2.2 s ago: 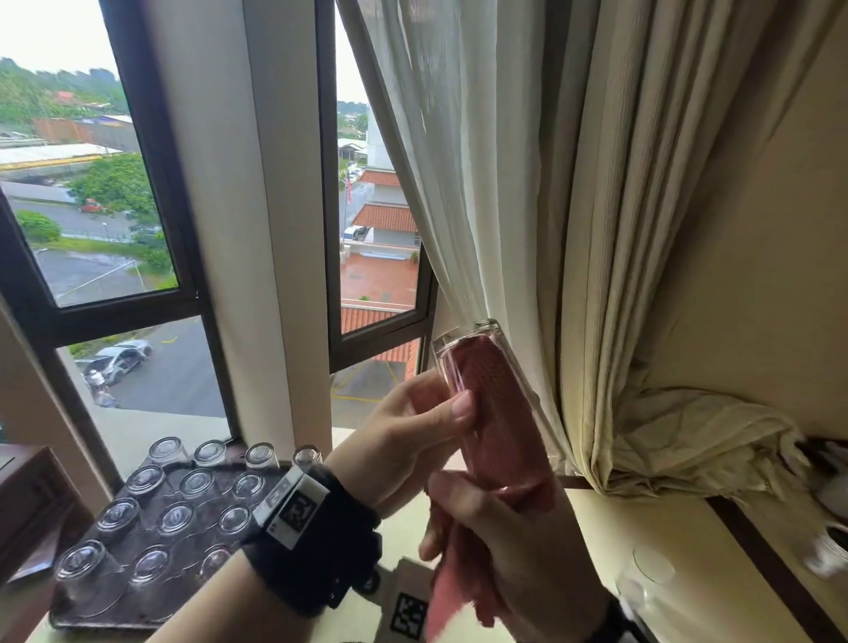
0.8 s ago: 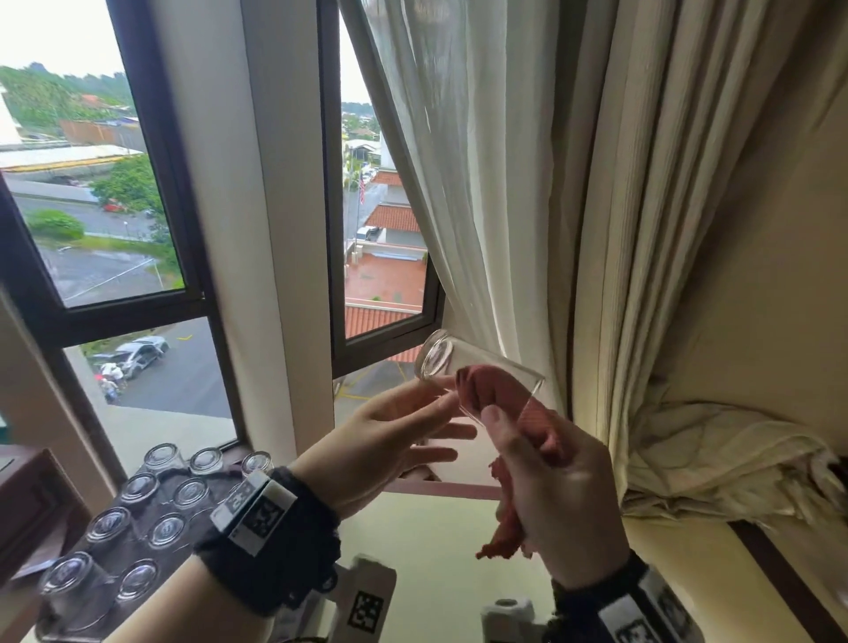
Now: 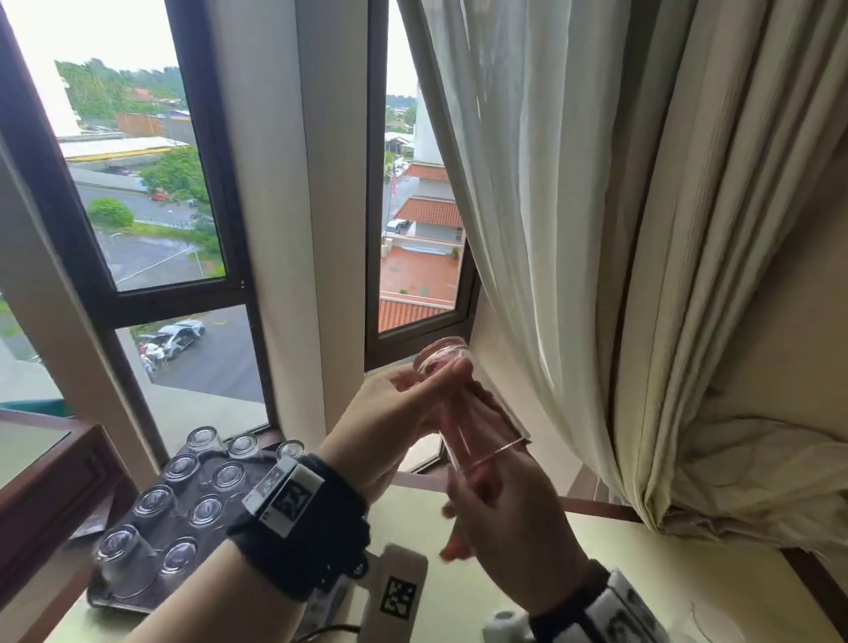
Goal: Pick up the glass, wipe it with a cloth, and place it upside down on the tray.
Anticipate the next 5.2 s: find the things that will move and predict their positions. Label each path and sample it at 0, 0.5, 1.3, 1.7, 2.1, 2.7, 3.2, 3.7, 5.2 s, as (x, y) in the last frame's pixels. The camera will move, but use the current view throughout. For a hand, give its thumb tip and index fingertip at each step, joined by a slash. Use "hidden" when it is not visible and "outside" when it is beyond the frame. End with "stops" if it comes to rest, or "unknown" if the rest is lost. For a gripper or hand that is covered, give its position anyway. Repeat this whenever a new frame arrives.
clear drinking glass: (469, 404) (472, 396) (330, 415) (309, 523) (307, 536) (318, 533) stops
clear drinking glass: (702, 627) (702, 627) (702, 627) (702, 627) (702, 627) (702, 627) (702, 627) (702, 627) (490, 426)
red cloth: (477, 457) (467, 443) (401, 511) (378, 574) (409, 614) (512, 636) outside outside (510, 452)
left hand: (471, 375)/(470, 391) (464, 365)/(472, 371) (322, 411)/(328, 388) (332, 528)/(306, 497) (326, 548)/(301, 521) (338, 544)/(307, 517) (555, 621)/(511, 552) outside/(730, 579) (483, 368)/(504, 391)
right hand: (447, 470)/(445, 401) (432, 457)/(435, 422) (380, 525)/(381, 495) (393, 583)/(374, 547) outside/(388, 586) outside/(493, 612) outside outside (528, 466)/(529, 387)

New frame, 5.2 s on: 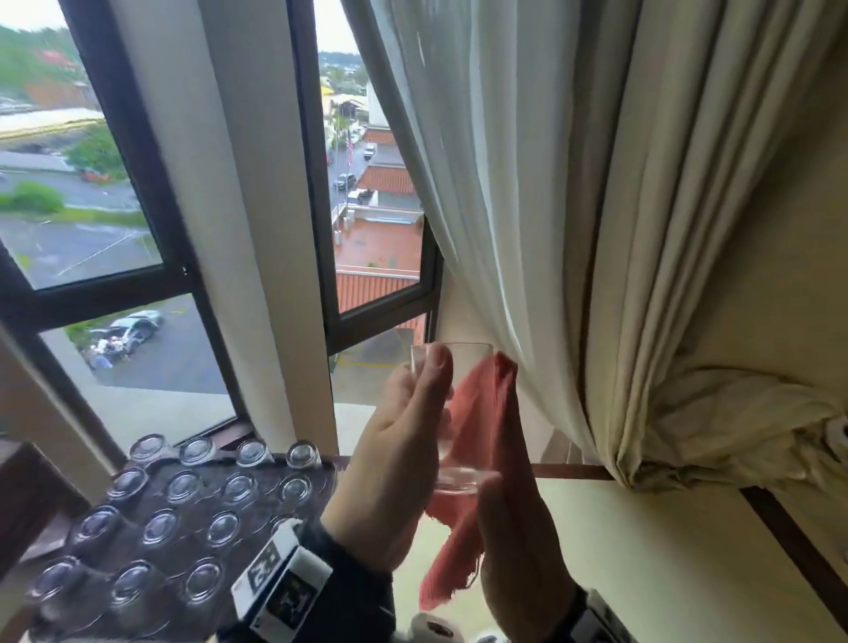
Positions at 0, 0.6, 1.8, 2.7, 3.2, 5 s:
clear drinking glass: (454, 418) (444, 412) (464, 412) (418, 343) (419, 339) (436, 377)
red cloth: (474, 457) (469, 420) (511, 395) (446, 469) (456, 412) (478, 383)
left hand: (440, 360)/(467, 380) (431, 351)/(465, 376) (449, 346)/(490, 373) (483, 312)/(417, 323) (394, 292)/(435, 311) (420, 338)/(459, 350)
right hand: (496, 476)/(493, 377) (500, 414)/(472, 344) (504, 440)/(459, 343) (485, 478)/(455, 390) (457, 463)/(410, 393) (471, 525)/(410, 436)

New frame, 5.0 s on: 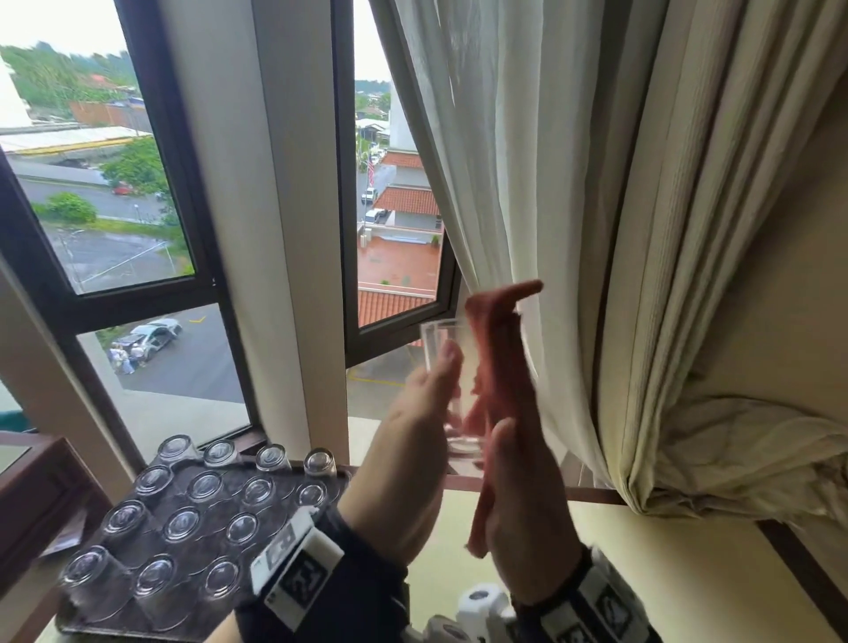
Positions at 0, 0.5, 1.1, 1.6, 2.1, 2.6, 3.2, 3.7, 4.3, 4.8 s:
clear drinking glass: (458, 387) (476, 403) (470, 397) (488, 397) (462, 367) (431, 342) (426, 328) (468, 377) (448, 363) (471, 372)
red cloth: (501, 391) (514, 378) (509, 365) (511, 370) (478, 419) (467, 440) (469, 437) (518, 370) (475, 355) (522, 351)
left hand: (449, 348)/(482, 363) (471, 354)/(488, 376) (455, 347)/(483, 371) (530, 386)/(475, 372) (446, 330)/(464, 327) (409, 303)/(444, 304) (445, 281)/(443, 299) (455, 334)/(483, 364) (432, 301)/(459, 320) (449, 321)/(483, 334)
right hand: (496, 510)/(434, 440) (510, 395)/(459, 374) (522, 421)/(447, 384) (540, 374)/(488, 341) (522, 426)/(479, 358) (482, 460)/(425, 436) (491, 469)/(450, 386) (526, 419)/(477, 351) (503, 421)/(447, 339) (549, 388)/(484, 325)

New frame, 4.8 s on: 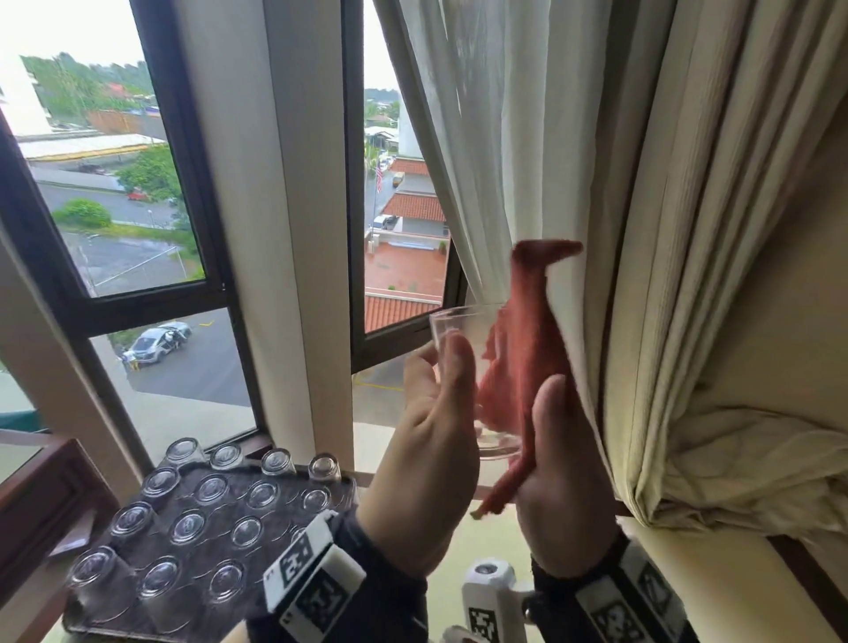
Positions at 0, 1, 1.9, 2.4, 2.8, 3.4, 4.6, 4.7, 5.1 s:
clear drinking glass: (474, 381) (452, 358) (494, 404) (485, 379) (442, 340) (432, 342) (475, 363) (485, 374) (505, 401)
red cloth: (525, 361) (476, 417) (537, 362) (509, 380) (480, 422) (456, 410) (523, 407) (540, 390) (537, 403)
left hand: (452, 330)/(487, 343) (436, 324)/(458, 341) (474, 366)/(506, 375) (522, 383)/(480, 369) (417, 310)/(461, 324) (420, 335)/(449, 346) (495, 405)/(445, 340) (493, 423)/(447, 351) (506, 454)/(463, 369)
right hand: (550, 398)/(487, 335) (502, 425)/(451, 380) (553, 395)/(484, 351) (553, 378)/(495, 336) (505, 444)/(454, 373) (463, 491)/(429, 414) (602, 378)/(519, 360) (601, 378)/(513, 372) (606, 374)/(516, 368)

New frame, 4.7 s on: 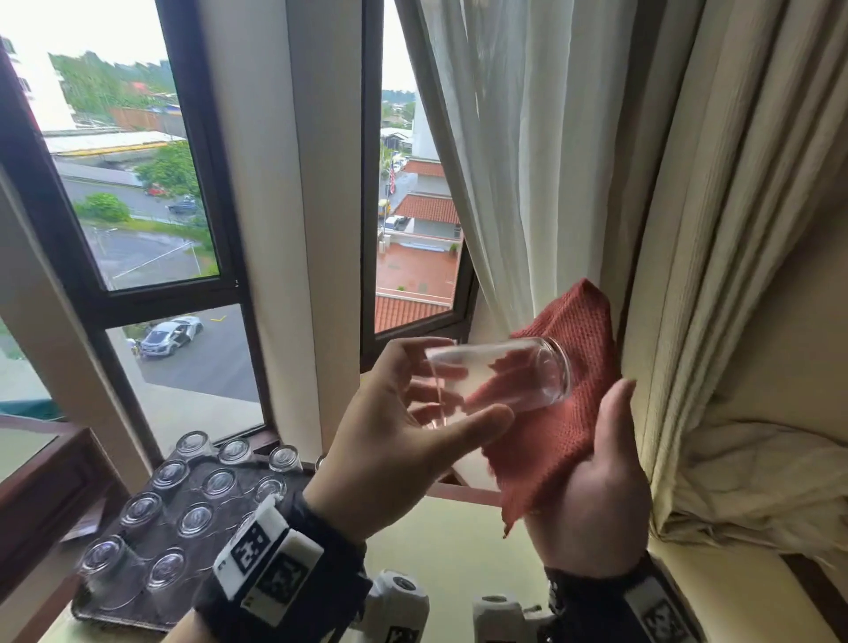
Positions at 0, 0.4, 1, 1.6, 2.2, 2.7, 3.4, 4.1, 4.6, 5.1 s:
clear drinking glass: (498, 379) (518, 407) (504, 399) (494, 394) (499, 380) (461, 351) (468, 378) (493, 390) (493, 380) (500, 396)
red cloth: (554, 398) (550, 410) (560, 435) (559, 436) (547, 413) (535, 386) (484, 425) (490, 401) (488, 396) (532, 460)
left hand: (505, 430)/(460, 355) (518, 462)/(475, 374) (505, 448)/(474, 371) (505, 442)/(467, 371) (522, 433)/(480, 385) (477, 356)/(491, 346) (476, 374)/(488, 383) (522, 397)/(514, 415) (519, 386)/(511, 417) (510, 420)/(515, 392)
right hand: (617, 388)/(526, 378) (623, 383)/(529, 374) (612, 433)/(549, 385) (572, 446)/(529, 381) (573, 435)/(506, 388) (509, 445)/(515, 377) (459, 472)/(463, 409) (471, 469)/(455, 447) (475, 456)/(461, 449) (561, 397)/(490, 389)

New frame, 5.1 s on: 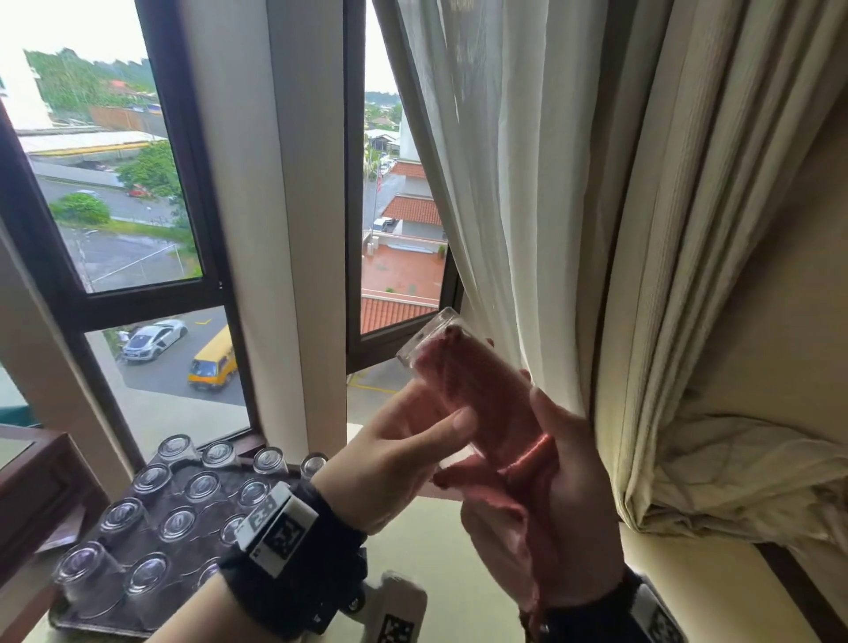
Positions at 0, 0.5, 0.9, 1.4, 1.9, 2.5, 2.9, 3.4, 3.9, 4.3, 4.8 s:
clear drinking glass: (474, 390) (480, 414) (518, 416) (501, 409) (480, 411) (467, 405) (475, 408) (467, 407) (442, 406) (387, 388) (305, 448)
red cloth: (504, 451) (491, 436) (508, 492) (491, 493) (497, 500) (481, 429) (472, 485) (450, 488) (459, 489) (436, 439) (301, 511)
left hand: (484, 413)/(491, 387) (480, 358)/(497, 376) (496, 375)/(521, 366) (466, 351)/(500, 354) (450, 356)/(482, 358) (466, 366)/(474, 386) (459, 375)/(471, 375) (446, 379)/(474, 384) (423, 392)/(444, 387) (346, 409)/(374, 390) (267, 436)/(316, 403)
right hand: (530, 389)/(465, 383) (455, 476)/(451, 429) (450, 511)/(459, 474) (432, 515)/(440, 489) (517, 447)/(445, 405) (460, 462)/(444, 421) (419, 495)/(424, 488) (405, 504)/(403, 473) (429, 497)/(397, 435) (401, 445)/(403, 446) (274, 544)/(244, 472)

